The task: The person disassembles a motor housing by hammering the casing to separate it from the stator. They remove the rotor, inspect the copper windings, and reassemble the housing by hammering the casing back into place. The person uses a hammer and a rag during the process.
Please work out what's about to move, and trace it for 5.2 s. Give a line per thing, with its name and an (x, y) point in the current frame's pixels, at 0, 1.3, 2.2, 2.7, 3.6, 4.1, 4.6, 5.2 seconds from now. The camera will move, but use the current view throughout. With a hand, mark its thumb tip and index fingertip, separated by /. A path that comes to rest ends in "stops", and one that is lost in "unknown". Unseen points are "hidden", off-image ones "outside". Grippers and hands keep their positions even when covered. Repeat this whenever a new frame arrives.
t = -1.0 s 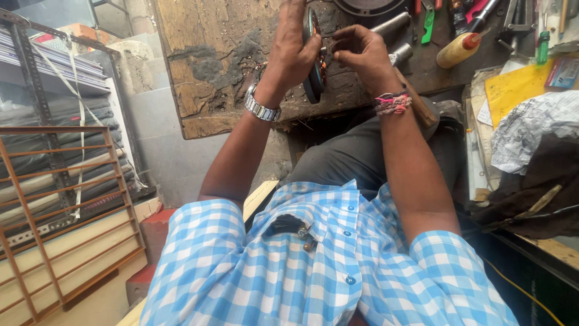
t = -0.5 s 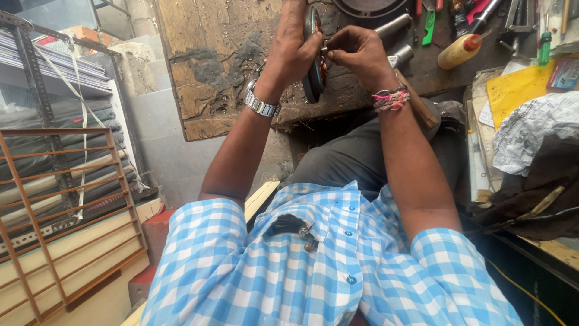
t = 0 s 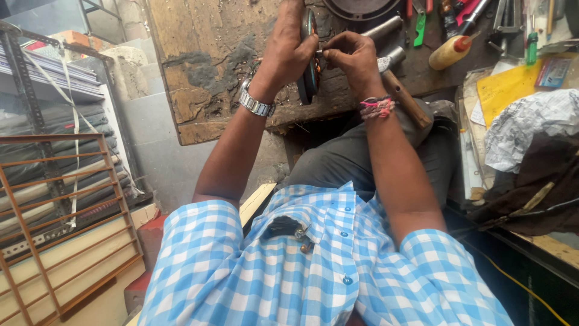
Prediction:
round motor housing with copper-wound stator: (308, 56) (270, 59) (285, 76) stops
dark brown rag: (538, 184) (538, 184) (517, 180) (416, 132) (400, 94) (405, 76) (431, 71) (333, 83)
left hand: (310, 35)/outside (249, 40)/(235, 7) (424, 196)/(463, 137) (389, 148)/(401, 140) (367, 116)/(390, 113) (376, 84)/(372, 51) (399, 147)/(409, 102) (334, 77)/(333, 61)
right hand: (325, 51)/(327, 45) (492, 185)/(515, 175) (528, 207)/outside (536, 175)/outside (379, 148)/(393, 125) (408, 87)/(421, 65) (455, 75)/(460, 57) (334, 138)/(350, 103)

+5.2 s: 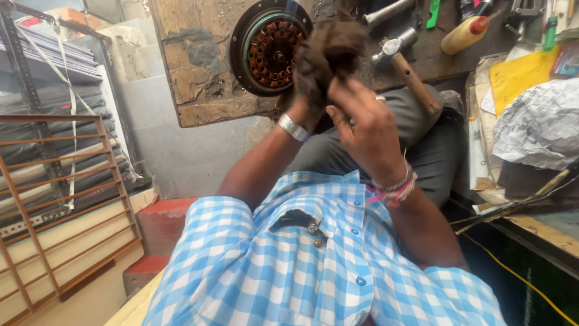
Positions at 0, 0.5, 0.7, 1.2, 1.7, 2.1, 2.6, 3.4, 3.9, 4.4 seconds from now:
dark brown rag: (327, 56) (390, 37) (330, 67) (384, 42) (318, 65) (375, 75) (576, 105) stops
hammer with wooden handle: (410, 77) (410, 77) (410, 77) (410, 77) (410, 77) (410, 77) (410, 68) (538, 79) stops
left hand: (330, 51)/(330, 35) (312, 62)/(366, 70) (306, 41)/(345, 28) (325, 79)/(366, 65) (302, 57)/(319, 51) (345, 61)/(377, 64) (345, 84)/(344, 74) (356, 75)/(349, 45) (355, 78)/(347, 51) (360, 85)/(352, 51)
right hand: (326, 111)/(344, 74) (365, 55)/(373, 26) (313, 93)/(322, 62) (372, 49)/(381, 17) (332, 82)/(327, 73) (382, 91)/(382, 76) (402, 106)/(426, 80) (542, 96)/(556, 81) (418, 93)/(421, 84) (519, 121)/(510, 111)

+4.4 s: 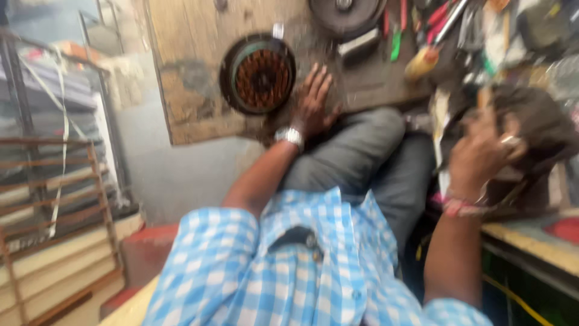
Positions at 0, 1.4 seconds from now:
left hand: (338, 106)/(330, 77) (353, 126)/(357, 96)
right hand: (473, 135)/(465, 127) (441, 191)/(441, 182)

